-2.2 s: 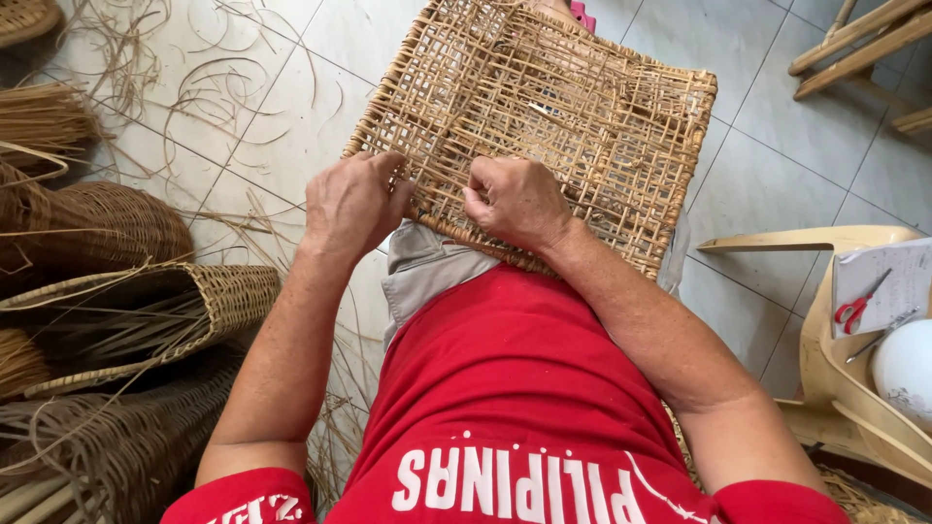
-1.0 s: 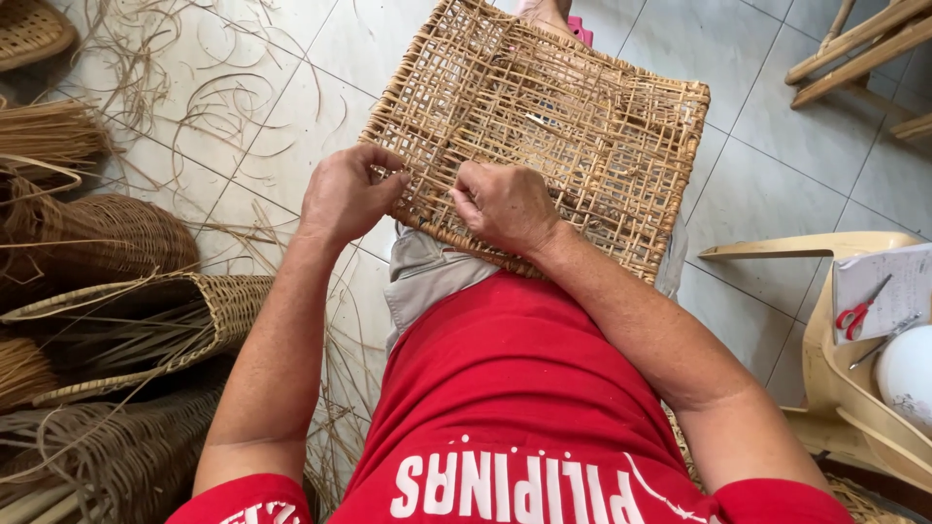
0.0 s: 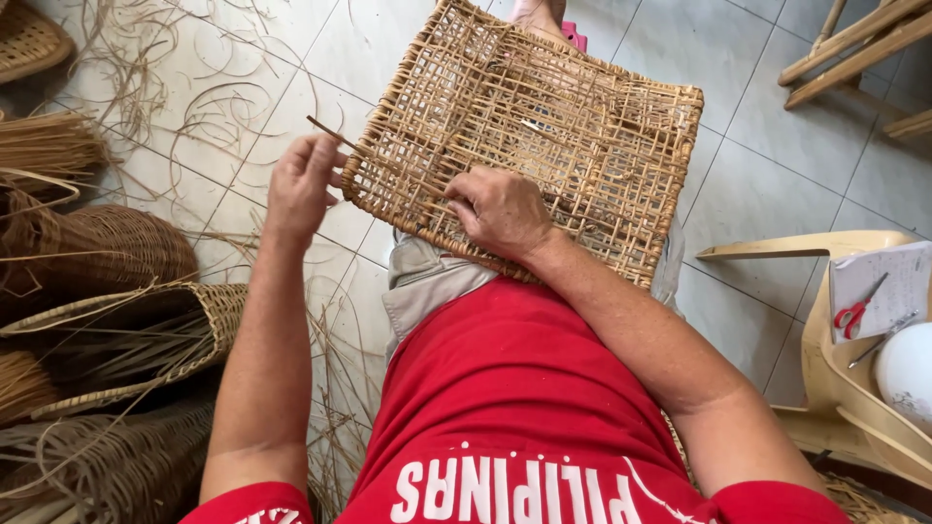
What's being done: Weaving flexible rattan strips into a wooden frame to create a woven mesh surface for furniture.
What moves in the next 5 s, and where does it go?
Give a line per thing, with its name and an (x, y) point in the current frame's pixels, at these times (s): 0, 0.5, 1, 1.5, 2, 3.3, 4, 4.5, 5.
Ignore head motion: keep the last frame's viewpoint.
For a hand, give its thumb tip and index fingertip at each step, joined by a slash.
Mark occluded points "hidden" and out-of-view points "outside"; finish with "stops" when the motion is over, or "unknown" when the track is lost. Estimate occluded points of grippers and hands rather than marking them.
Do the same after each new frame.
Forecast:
square woven rattan panel: (527, 140) (532, 145) (530, 144) (526, 147) (524, 149) (460, 138) (529, 165) stops
red-handled scissors: (859, 307) (859, 307) (859, 307) (859, 307) (859, 307) hidden (866, 316) (855, 321) (588, 304)
thin brown rattan strip: (335, 134) (334, 139) (329, 142) (352, 162) (338, 152) hidden (344, 149) stops
left hand: (327, 138)/(335, 144) (348, 147)/(349, 151) (338, 143)/(343, 156) (345, 148)/(346, 156) (321, 133)/(333, 143) (245, 174)/(241, 161) (300, 190)/(292, 175) (280, 192)/(272, 178) (551, 297)/(568, 254)
right hand: (453, 204)/(455, 198) (453, 208)/(454, 204) (456, 209)/(452, 204) (423, 176)/(409, 174) (414, 172)/(391, 159) (772, 265)/(787, 267) (856, 319)/(865, 325) (846, 329)/(861, 323) (603, 320)/(589, 291)

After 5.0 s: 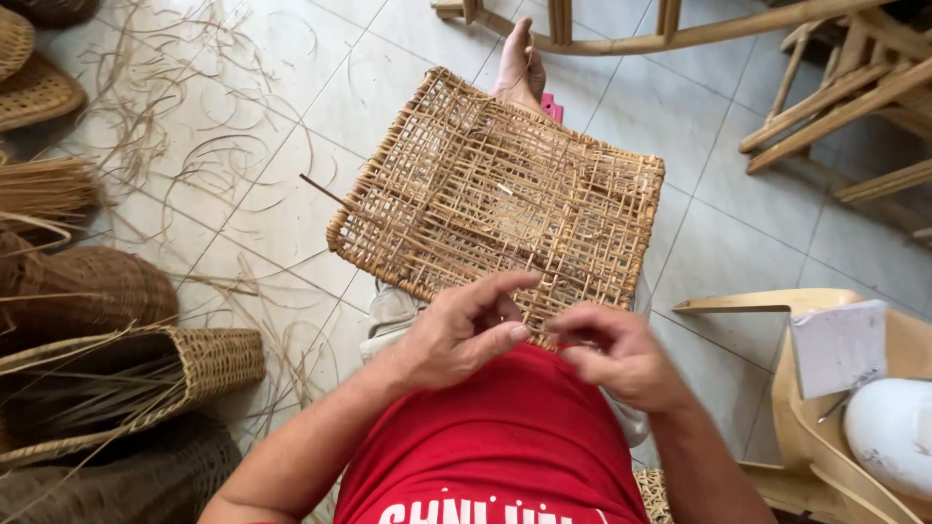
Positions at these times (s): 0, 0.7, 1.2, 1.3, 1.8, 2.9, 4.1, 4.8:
square woven rattan panel: (498, 204) (498, 204) (498, 204) (507, 203) (517, 220) (519, 191) stops
red-handled scissors: (561, 338) (447, 305) (422, 253) (420, 247) (665, 291) (533, 265) (474, 284) (628, 284)
thin brown rattan strip: (323, 191) (323, 191) (323, 191) (345, 194) hidden (413, 275) (428, 273) hidden
left hand: (517, 329)/(534, 288) (438, 290)/(458, 299) (353, 201)/(343, 170) (371, 201)/(364, 170) (390, 152)/(403, 155) (422, 295)/(424, 253) (434, 284)/(430, 280) (339, 281)/(331, 295)
right hand: (572, 353)/(559, 325) (493, 340)/(491, 323) (456, 290)/(471, 280) (453, 277)/(471, 264) (651, 293)/(652, 291) (545, 295)/(562, 272) (491, 312)/(513, 291) (604, 296)/(614, 291)

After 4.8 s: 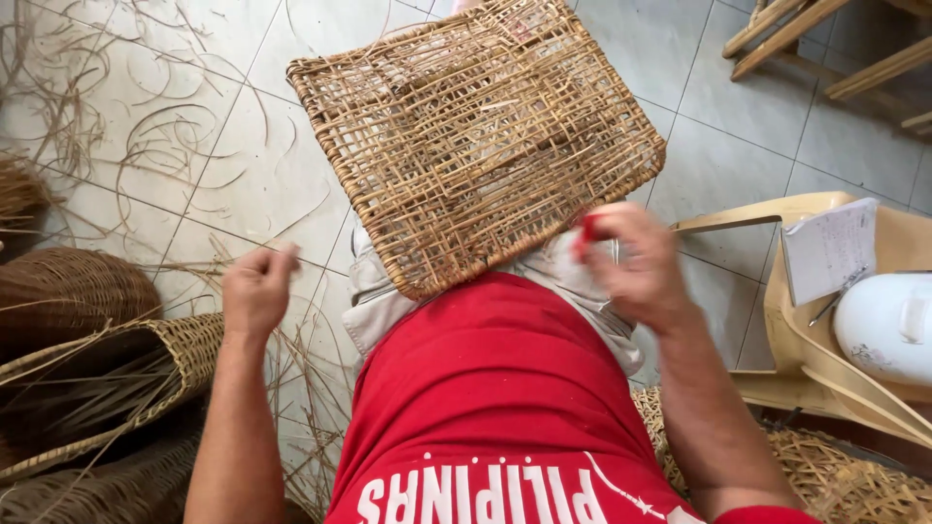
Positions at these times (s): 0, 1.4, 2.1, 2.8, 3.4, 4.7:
square woven rattan panel: (473, 143) (473, 143) (473, 156) outside (464, 160) (477, 189)
red-handled scissors: (585, 233) (798, 293) (834, 288) stops
left hand: (299, 266)/(294, 281) (348, 284)/(370, 245) (354, 158)/(348, 144) (318, 107)/(301, 66) (362, 142)/(347, 106) (477, 237)/(457, 164)
right hand: (576, 242)/(586, 236) (785, 310)/(789, 328) (591, 101)/(610, 95) (719, 69)/outside (615, 207)/(612, 207) (488, 186)/(497, 131)

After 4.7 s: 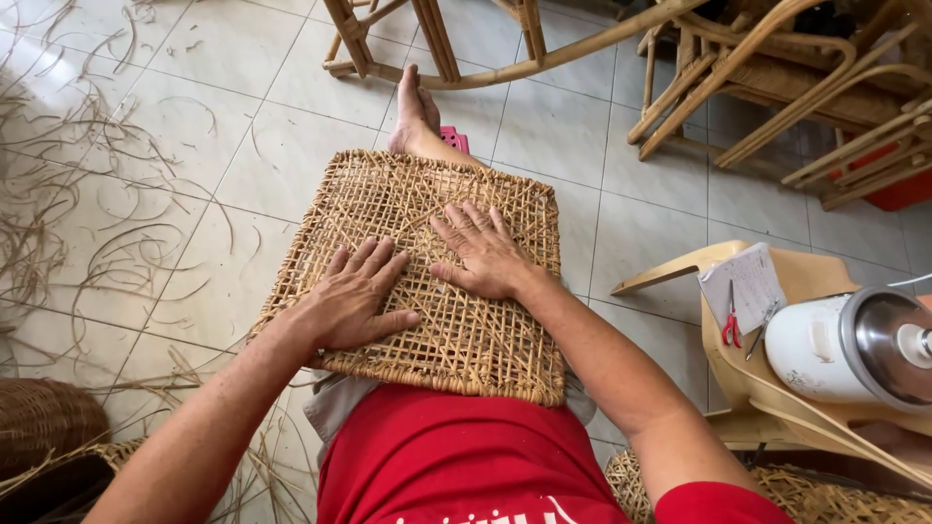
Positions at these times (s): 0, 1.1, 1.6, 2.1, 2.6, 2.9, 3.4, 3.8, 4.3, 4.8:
square woven rattan panel: (419, 272) (418, 267) (418, 270) (425, 269) (427, 268) (418, 173) (428, 220) (418, 178) (436, 291) (434, 297)
left hand: (423, 316)/(400, 253) (423, 372)/(399, 300) (423, 377)/(401, 302) (402, 369)/(387, 330) (365, 376)/(376, 385) (306, 268)/(325, 258) (245, 224)/(274, 208) (325, 343)/(351, 262) (394, 500)/(386, 423) (378, 349)/(387, 295)
right hand: (431, 268)/(435, 219) (386, 276)/(400, 221) (391, 281)/(404, 230) (420, 237)/(428, 188) (496, 147)/(502, 158) (558, 78)/(555, 78) (593, 206)/(588, 178) (569, 110)/(563, 102) (460, 174)/(442, 158) (458, 293)/(444, 246)

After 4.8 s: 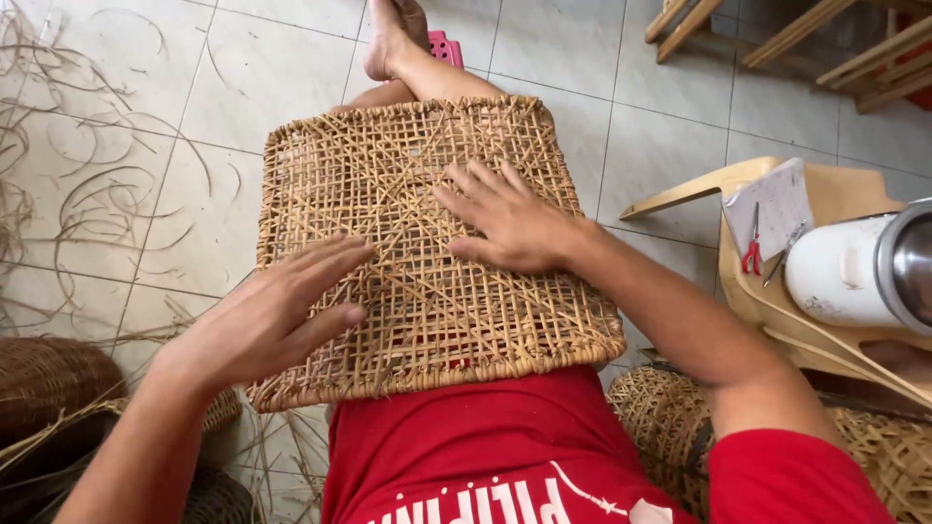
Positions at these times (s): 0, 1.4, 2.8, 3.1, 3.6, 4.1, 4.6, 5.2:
square woven rattan panel: (425, 245) (425, 212) (416, 176) (418, 188) (409, 187) (414, 191) (424, 202) (417, 207)
left hand: (363, 310)/(371, 247) (263, 225)/(206, 176) (225, 217)/(189, 162) (222, 218)/(203, 168) (205, 208)/(178, 151) (200, 218)/(162, 148) (204, 204)/(190, 135) (247, 189)/(240, 141)
right hand: (451, 240)/(435, 186) (599, 230)/(609, 165) (620, 207)/(607, 131) (621, 209)/(604, 138) (628, 217)/(610, 160) (652, 235)/(643, 194) (631, 210)/(608, 165) (576, 201)/(565, 175)

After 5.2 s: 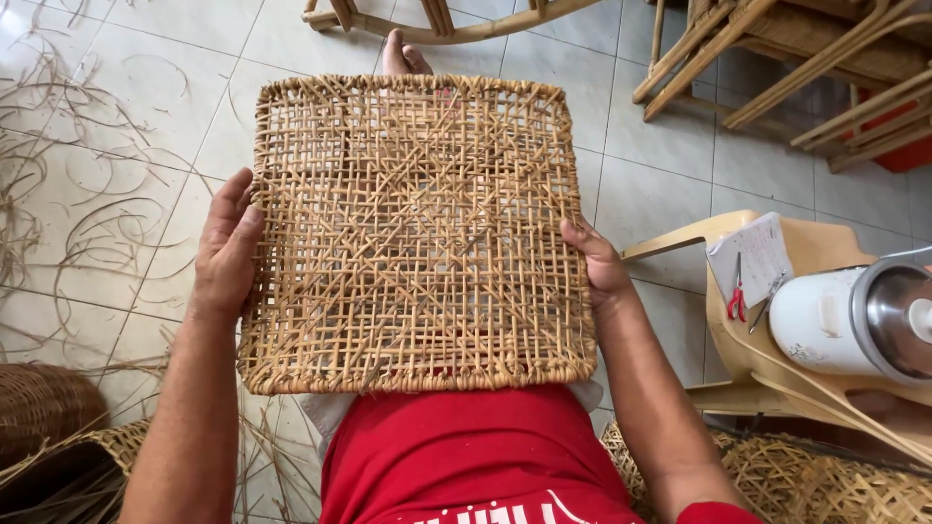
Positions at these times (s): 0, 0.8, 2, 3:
square woven rattan panel: (417, 233) (416, 231) (413, 220) (436, 155)
left hand: (258, 210)/(254, 166) (399, 314)/(386, 235) (234, 333)/(272, 306) (248, 232)/(234, 200)
right hand: (566, 232)/(555, 208) (545, 214)/(523, 202) (550, 225)/(543, 184) (585, 240)/(585, 198)

